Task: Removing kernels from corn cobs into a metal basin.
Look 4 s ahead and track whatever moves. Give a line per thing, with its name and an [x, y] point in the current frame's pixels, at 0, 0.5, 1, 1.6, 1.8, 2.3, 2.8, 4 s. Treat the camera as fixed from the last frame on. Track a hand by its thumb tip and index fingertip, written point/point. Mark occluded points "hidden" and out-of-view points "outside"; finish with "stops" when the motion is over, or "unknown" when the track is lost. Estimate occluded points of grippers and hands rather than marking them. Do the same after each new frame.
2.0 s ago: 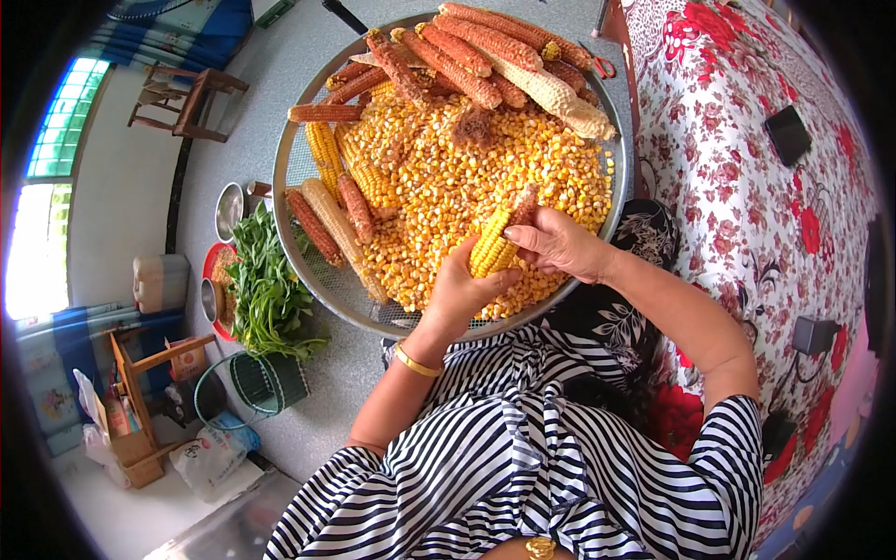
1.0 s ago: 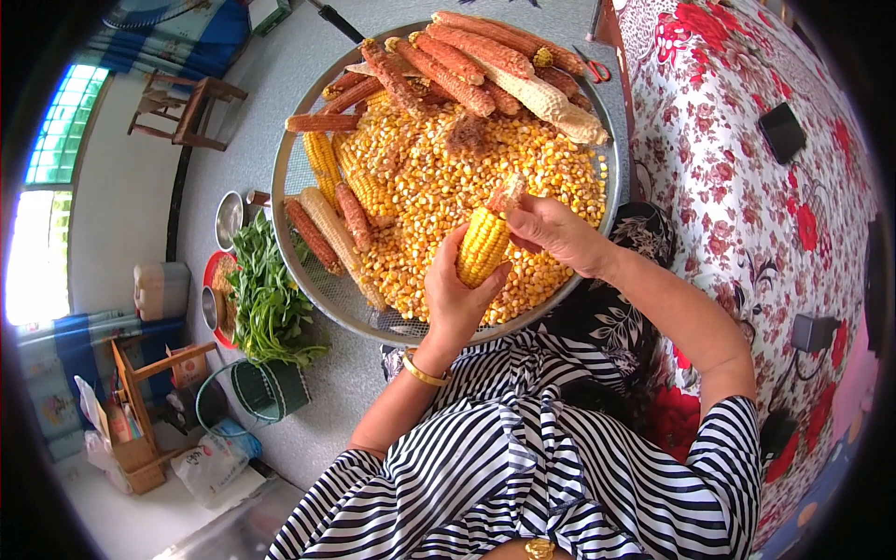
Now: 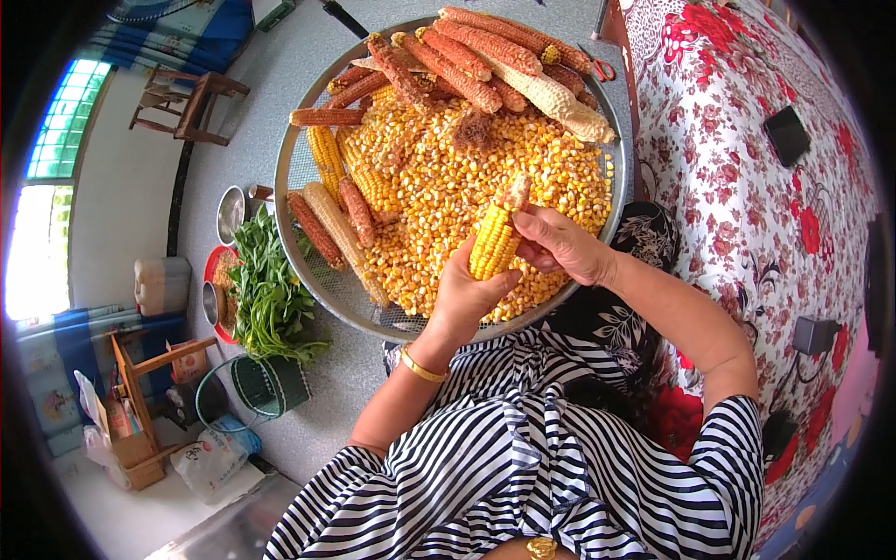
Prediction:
right hand: [518, 215]/[498, 230] [523, 211]/[503, 238] [518, 213]/[520, 240] [515, 213]/[512, 235] [512, 221]/[503, 233] [513, 220]/[502, 240] [510, 226]/[505, 239] [511, 219]/[500, 227]

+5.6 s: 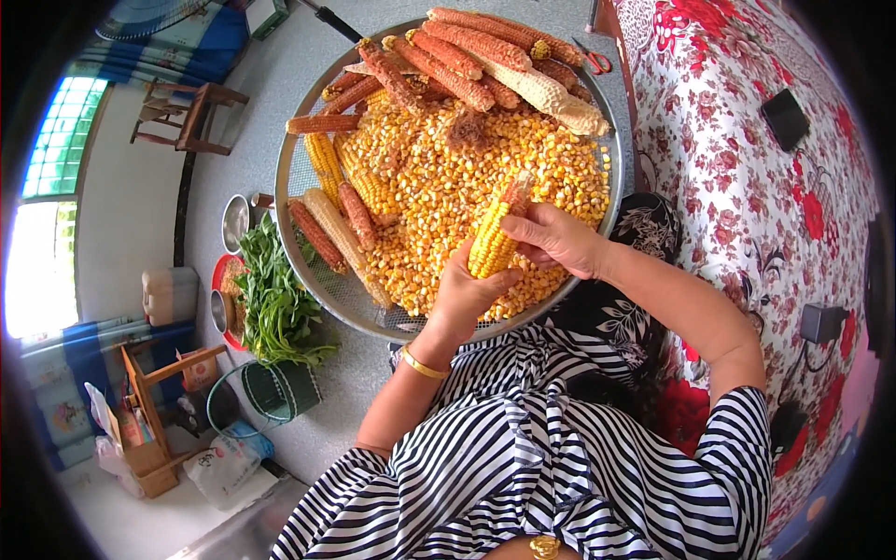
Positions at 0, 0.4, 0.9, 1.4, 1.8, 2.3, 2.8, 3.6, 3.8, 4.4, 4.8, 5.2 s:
left hand: [518, 268]/[507, 243] [505, 268]/[489, 242] [505, 273]/[480, 249] [510, 264]/[489, 241] [523, 272]/[498, 245] [521, 276]/[497, 248] [525, 270]/[505, 241] [530, 265]/[514, 239] [529, 264]/[515, 242] [523, 250]/[487, 232] [532, 257]/[509, 232] [522, 258]/[491, 230]
right hand: [506, 220]/[497, 234] [508, 206]/[501, 230] [507, 208]/[510, 233] [511, 208]/[509, 224] [516, 212]/[508, 232] [511, 218]/[510, 239] [503, 227]/[509, 240] [510, 220]/[516, 239] [513, 215]/[515, 235] [508, 218]/[502, 216] [510, 213]/[500, 222] [514, 197]/[521, 232]

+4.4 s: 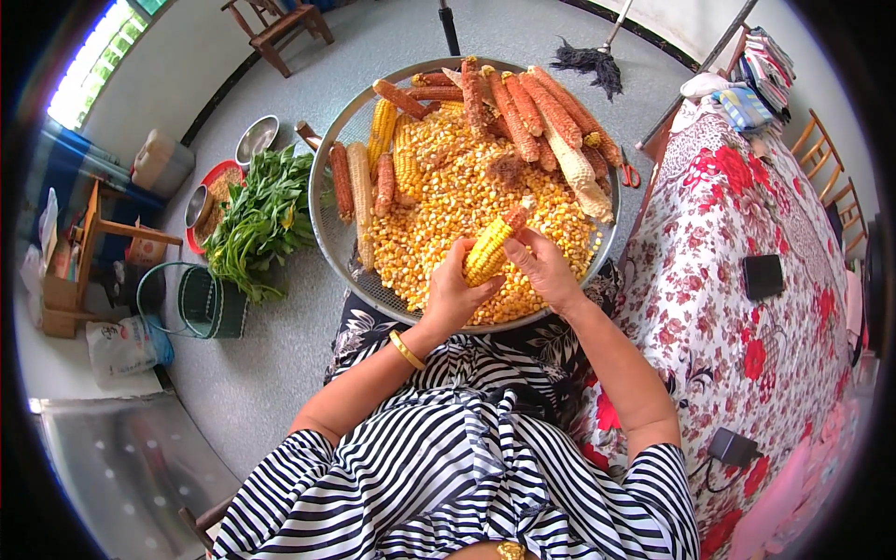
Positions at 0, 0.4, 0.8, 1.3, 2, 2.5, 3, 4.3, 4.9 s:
left hand: [503, 277]/[482, 250] [507, 286]/[498, 259] [497, 285]/[484, 251] [494, 289]/[485, 257] [497, 291]/[489, 265] [496, 292]/[489, 267] [496, 293]/[489, 266] [492, 293]/[485, 267] [494, 294]/[480, 271]
right hand: [508, 243]/[500, 244] [510, 241]/[497, 246] [519, 230]/[509, 261] [517, 233]/[511, 263] [515, 234]/[512, 262] [512, 240]/[510, 264] [513, 241]/[511, 264] [503, 250]/[500, 266] [501, 252]/[502, 268]

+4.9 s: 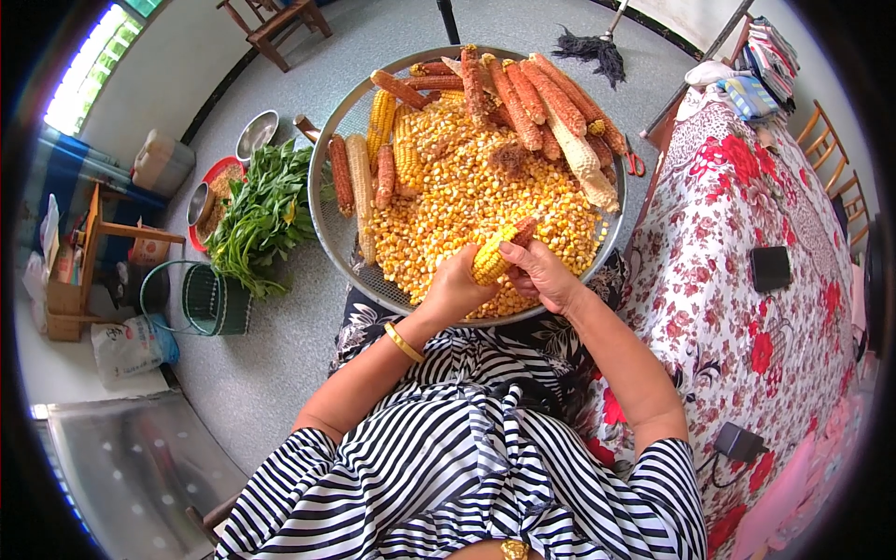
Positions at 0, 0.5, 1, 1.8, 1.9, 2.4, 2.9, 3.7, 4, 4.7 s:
partly shelled yellow corn cob: [500, 253] [495, 251] [489, 237] [500, 242] [499, 241] [498, 246] stops
left hand: [498, 286]/[484, 263] [503, 286]/[496, 260] [509, 269]/[497, 247] [514, 278]/[504, 249] [514, 278]/[505, 250] [516, 280]/[513, 260] stops
right hand: [505, 243]/[506, 259] [509, 240]/[503, 259] [518, 230]/[504, 233] [529, 221]/[521, 243] [530, 220]/[523, 242] [526, 224]/[520, 242] [523, 225]/[515, 249] [513, 235]/[510, 254] stops

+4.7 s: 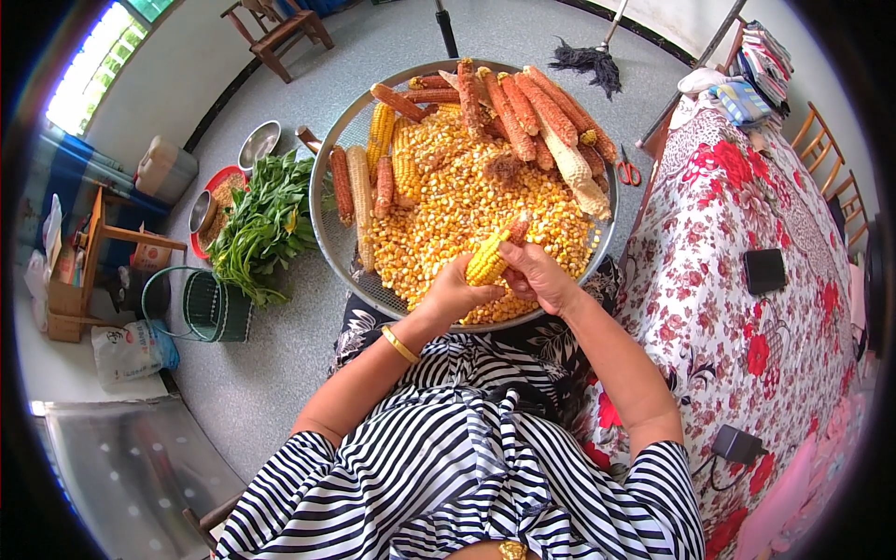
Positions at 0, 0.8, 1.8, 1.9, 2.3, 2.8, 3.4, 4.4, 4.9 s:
partly shelled yellow corn cob: [493, 256] [493, 258] [498, 245] [498, 245] [488, 226] [483, 233] [489, 240] [490, 255] [491, 257]
left hand: [505, 287]/[501, 267] [506, 290]/[504, 269] [493, 280]/[481, 256] [492, 277]/[481, 254] [499, 269]/[495, 248] [493, 269]/[485, 248] [489, 274]/[478, 251] [502, 276]/[486, 256] [507, 282]/[502, 266]
right hand: [504, 244]/[501, 262] [503, 250]/[495, 263] [506, 249]/[510, 263] [507, 248]/[512, 257] [504, 247]/[504, 229] [503, 251]/[503, 236] [504, 251]/[506, 247] [522, 222]/[511, 248] [513, 231]/[507, 250]

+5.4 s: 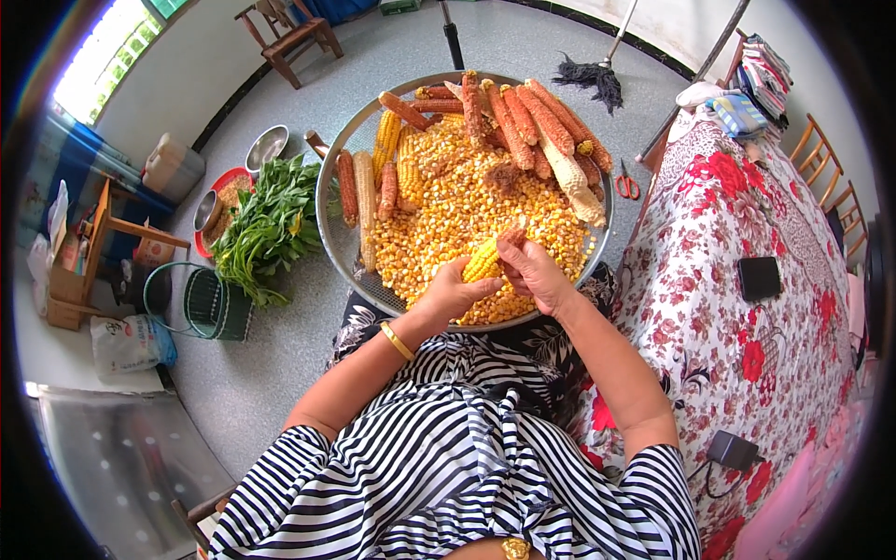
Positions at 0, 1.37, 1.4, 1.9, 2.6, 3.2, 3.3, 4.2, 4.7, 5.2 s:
partly shelled yellow corn cob: [489, 256] [487, 246] [487, 246] [490, 250] [488, 246] [478, 233] [483, 231] [490, 253] stops
left hand: [503, 279]/[499, 269] [495, 282]/[495, 269] [494, 283]/[494, 269] [498, 284]/[499, 269] [495, 278]/[491, 267] [489, 259]/[484, 246] [494, 263]/[484, 245] [502, 275]/[496, 274] [499, 275]/[495, 277] [496, 275]/[490, 281]
right hand: [504, 241]/[505, 257] [502, 241]/[497, 256] [502, 241]/[496, 257] [499, 244]/[496, 264] [499, 246]/[493, 257] [509, 235]/[495, 230] [508, 234]/[497, 234] [510, 237]/[499, 253] [507, 243]/[504, 265] [500, 248]/[497, 264]

